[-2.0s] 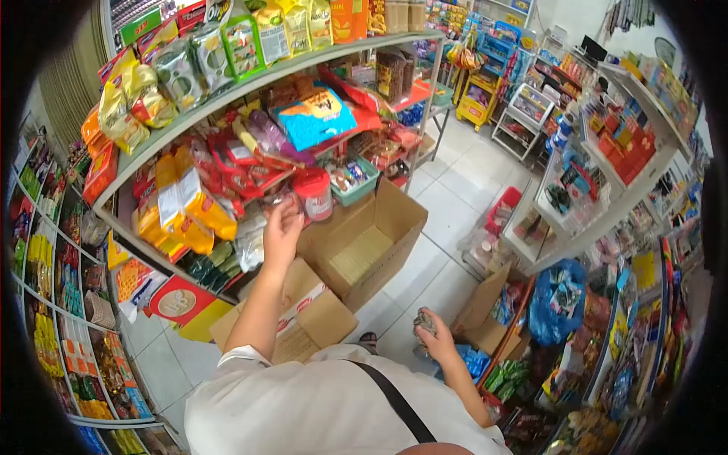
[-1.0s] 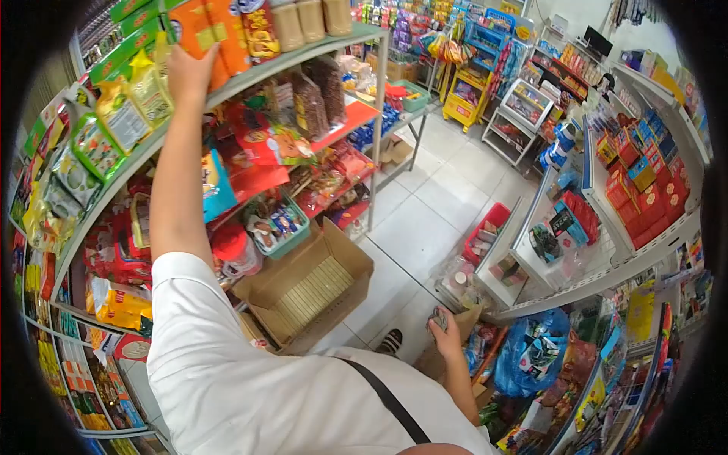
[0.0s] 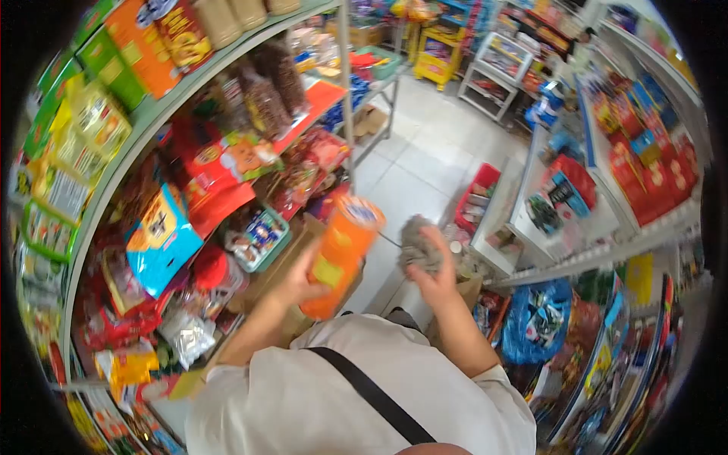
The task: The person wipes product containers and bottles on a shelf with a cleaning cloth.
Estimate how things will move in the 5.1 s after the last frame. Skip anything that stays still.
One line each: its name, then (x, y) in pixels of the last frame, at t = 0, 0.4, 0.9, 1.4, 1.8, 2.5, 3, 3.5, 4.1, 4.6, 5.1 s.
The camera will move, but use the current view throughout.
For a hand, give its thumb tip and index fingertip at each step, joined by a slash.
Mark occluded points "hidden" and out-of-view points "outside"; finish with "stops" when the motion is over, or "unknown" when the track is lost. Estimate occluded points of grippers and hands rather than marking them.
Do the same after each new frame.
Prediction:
gray cleaning cloth: (417, 247) (387, 282) (412, 239) (357, 257) (370, 230) (343, 249) (413, 243) (437, 241) (453, 249) (464, 262) (430, 267)
orange Slide chip can: (340, 257) (334, 283) (349, 270) (326, 235) (337, 252) (315, 221) (386, 220) (412, 219) (432, 220) (441, 238) (405, 237)
left hand: (330, 288)/(324, 236) (325, 307)/(347, 261) (336, 304)/(339, 248) (324, 280)/(303, 227) (330, 272)/(310, 229) (282, 249)/(291, 199) (309, 426)/(335, 423) (337, 351)/(352, 350) unknown
right hand: (405, 269)/(420, 232) (370, 297)/(375, 251) (394, 238)/(393, 222) (354, 246)/(346, 228) (352, 237)/(370, 196) (307, 276)/(341, 204) (384, 255)/(398, 205) (415, 251)/(420, 212) (432, 252)/(446, 216) (436, 270)/(456, 235) (401, 274)/(420, 228)

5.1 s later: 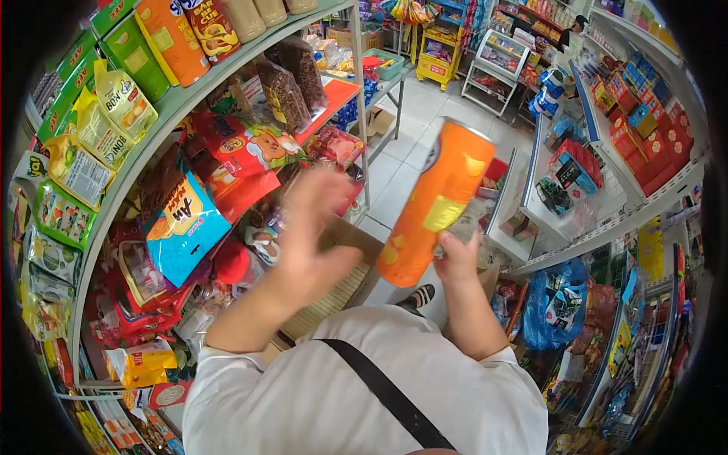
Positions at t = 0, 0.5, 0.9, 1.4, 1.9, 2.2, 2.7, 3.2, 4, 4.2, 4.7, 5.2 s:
gray cleaning cloth: (464, 225) (437, 195) (399, 226) (415, 239) (497, 198) (475, 200) (451, 211) (453, 231) (462, 229) (465, 230) (467, 240) (467, 232)
orange Slide chip can: (436, 204) (396, 220) (372, 191) (405, 189) (465, 192) (450, 176) (403, 185) (349, 136) (146, 46) (146, 40) (162, 35) (162, 35)
orange Slide Original chip can: (173, 39) (173, 39) (173, 39) (173, 39) (173, 39) (173, 39) (173, 39) (173, 39) (173, 39) (173, 39) (178, 37) (182, 13)
left hand: (355, 251)/(329, 175) (378, 262)/(371, 218) (364, 227)/(360, 191) (379, 215)/(374, 180) (461, 236)/(443, 188) (462, 219)/(435, 179) (452, 218)/(398, 185) (392, 177)/(338, 150) (169, 70)/(124, 69) (165, 46)/(127, 29) outside outside
right hand: (439, 231)/(451, 192) (434, 198)/(440, 163) (389, 230)/(401, 192) (398, 242)/(421, 201) (485, 193)/(485, 168) (466, 202)/(467, 171) (449, 197)/(427, 197) (455, 215)/(441, 222) (467, 210)/(456, 216) (470, 213)/(459, 219) (472, 223)/(463, 228) (467, 223)/(461, 219)

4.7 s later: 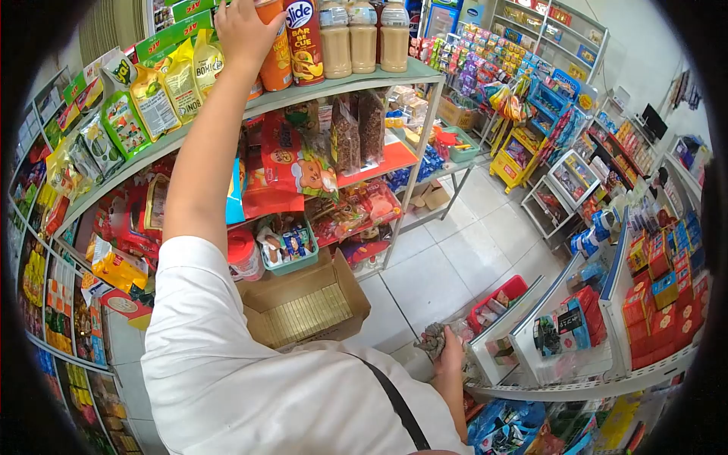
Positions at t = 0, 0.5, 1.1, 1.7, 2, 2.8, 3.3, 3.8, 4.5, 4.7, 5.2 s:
gray cleaning cloth: (433, 339) (435, 333) (435, 320) (442, 323) (470, 326) (431, 329) (441, 326) (460, 293) (444, 310) (431, 303) (470, 320)
orange Slide Original chip can: (274, 48) (265, 45) (410, 335) (420, 306) (436, 333) (419, 282) (420, 312) (428, 303) (413, 306) (402, 298) (435, 318)
left hand: (285, 12)/outside (292, 51)/(245, 23) (424, 349)/(447, 310) (433, 300)/(426, 265) (444, 335)/(439, 297) (413, 285)/(409, 236) (440, 274)/(443, 238) (414, 341)/(417, 285) (391, 340)/(402, 287) (393, 323)/(388, 277) (419, 341)/(430, 298)
right hand: (446, 327)/(436, 327) (439, 325)/(436, 319) (417, 329)/(443, 290) (431, 323)/(440, 301) (479, 330)/(480, 287) (425, 324)/(439, 296) (432, 316)/(440, 291) (471, 282)/(480, 264) (476, 290)/(462, 267) (453, 296)/(439, 269) (502, 307)/(490, 279)

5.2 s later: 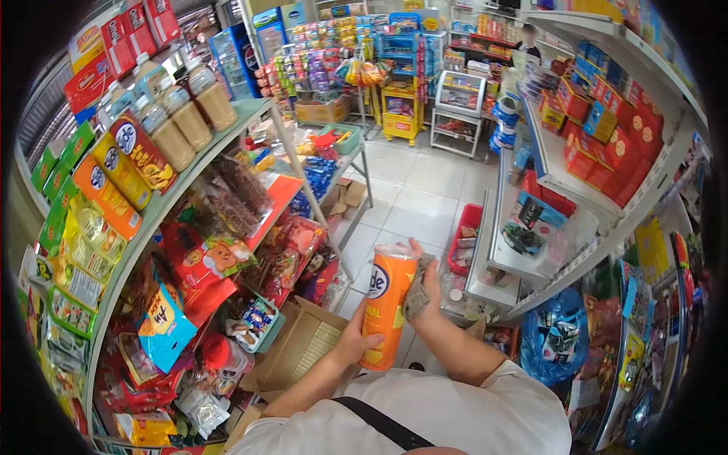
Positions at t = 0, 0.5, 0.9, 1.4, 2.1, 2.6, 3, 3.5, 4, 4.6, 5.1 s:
gray cleaning cloth: (417, 289) (422, 297) (377, 322) (380, 279) (415, 299) (407, 311) (407, 316) (402, 322) (406, 287) (369, 305) (348, 307)
orange Slide Original chip can: (387, 307) (396, 301) (351, 274) (309, 297) (119, 180) (120, 174) stops
dark red Slide chip can: (142, 154) (142, 154) (142, 154) (142, 154) (142, 154) (142, 154) (142, 154) (141, 148) (269, 296) (367, 331) (313, 297)
left hand: (384, 336)/(372, 294) (395, 328)/(383, 284) (361, 299)/(332, 265) (309, 315)/(302, 290) (132, 189)/(101, 192) (136, 194)/(123, 181) (129, 147)/(110, 131) (139, 126)/(117, 118) (289, 316)/(253, 268) (377, 348)/(359, 310) (305, 303)/(291, 275)
right hand: (436, 259)/(410, 242) (437, 269)/(421, 250) (382, 303)/(375, 287) (398, 253)/(375, 252) (436, 274)/(413, 273) (428, 284)/(406, 285) (426, 291)/(406, 294) (415, 296)/(397, 302) (409, 259)/(412, 249) (361, 315)/(362, 300) (345, 311)/(346, 292)

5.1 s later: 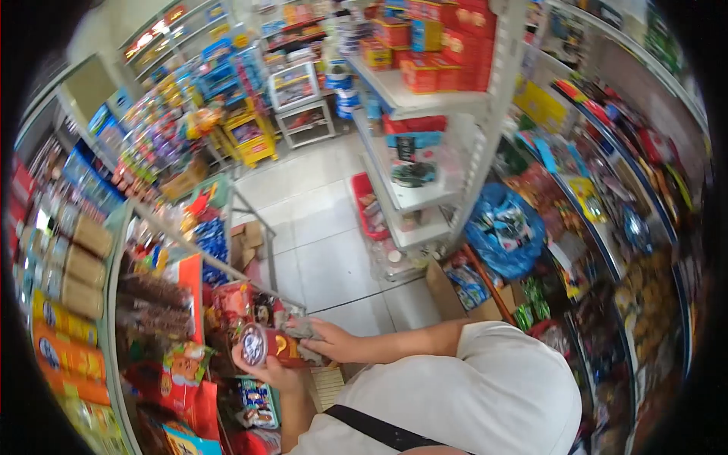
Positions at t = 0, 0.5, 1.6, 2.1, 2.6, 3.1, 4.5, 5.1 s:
gray cleaning cloth: (303, 336) (339, 342) (469, 384) (526, 378) (428, 364) (342, 339) (336, 295) hidden
dark red Slide chip can: (273, 347) (296, 337) (448, 372) (478, 368) (389, 337) (326, 347) (309, 258) (269, 337)
left hand: (265, 357)/(239, 343) (277, 343)/(259, 315) (453, 368)/(439, 333) (497, 402)/(465, 364) (400, 384)/(372, 329) (299, 371)/(330, 346) (291, 285)/(310, 264) (274, 342)/(268, 332)
right hand: (303, 340)/(291, 324) (333, 334)/(329, 330) (462, 373)/(465, 345) (539, 367)/(528, 325) (431, 359)/(410, 326) (329, 347)/(329, 295) (301, 257)/(295, 218) (265, 350)/(231, 301)

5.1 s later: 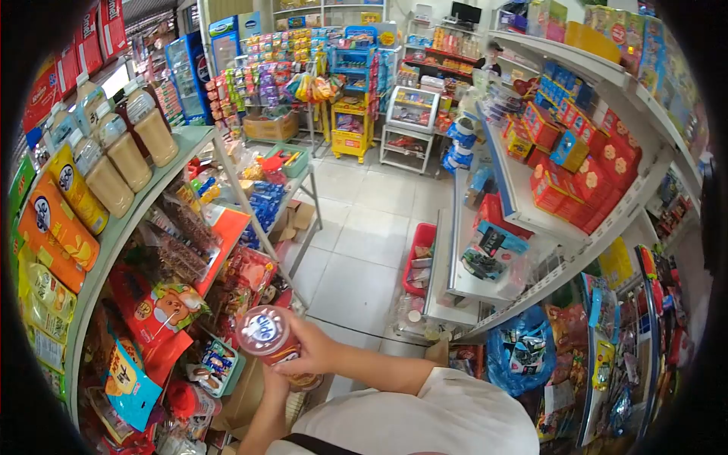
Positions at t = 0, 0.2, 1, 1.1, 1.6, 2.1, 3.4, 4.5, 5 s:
gray cleaning cloth: hidden hidden (226, 395) (227, 403) (219, 405) (230, 395) (329, 359) (477, 328) (480, 334)
dark red Slide chip can: (279, 347) (277, 360) (81, 196) stops
white-capped bottle with beige contents: (150, 125) (150, 125) (150, 125) (150, 125) (150, 125) (152, 125) (289, 331) (444, 330) (454, 297)
left hand: (279, 350)/(277, 336) (259, 354)/(257, 341) (218, 400)/(222, 400) (219, 409)/(224, 409) (213, 412)/(216, 414) (219, 396)/(223, 399) (297, 367)/(304, 341) (439, 332)/(448, 329) (444, 299)/(465, 303)
right hand: (276, 370)/(269, 306) (265, 378)/(257, 323) (44, 176)/(55, 121) (45, 187)/(57, 129) (66, 166)/(75, 126) (144, 130)/(160, 91) (326, 376)/(321, 335) (459, 341)/(468, 320) (462, 356)/(468, 338)

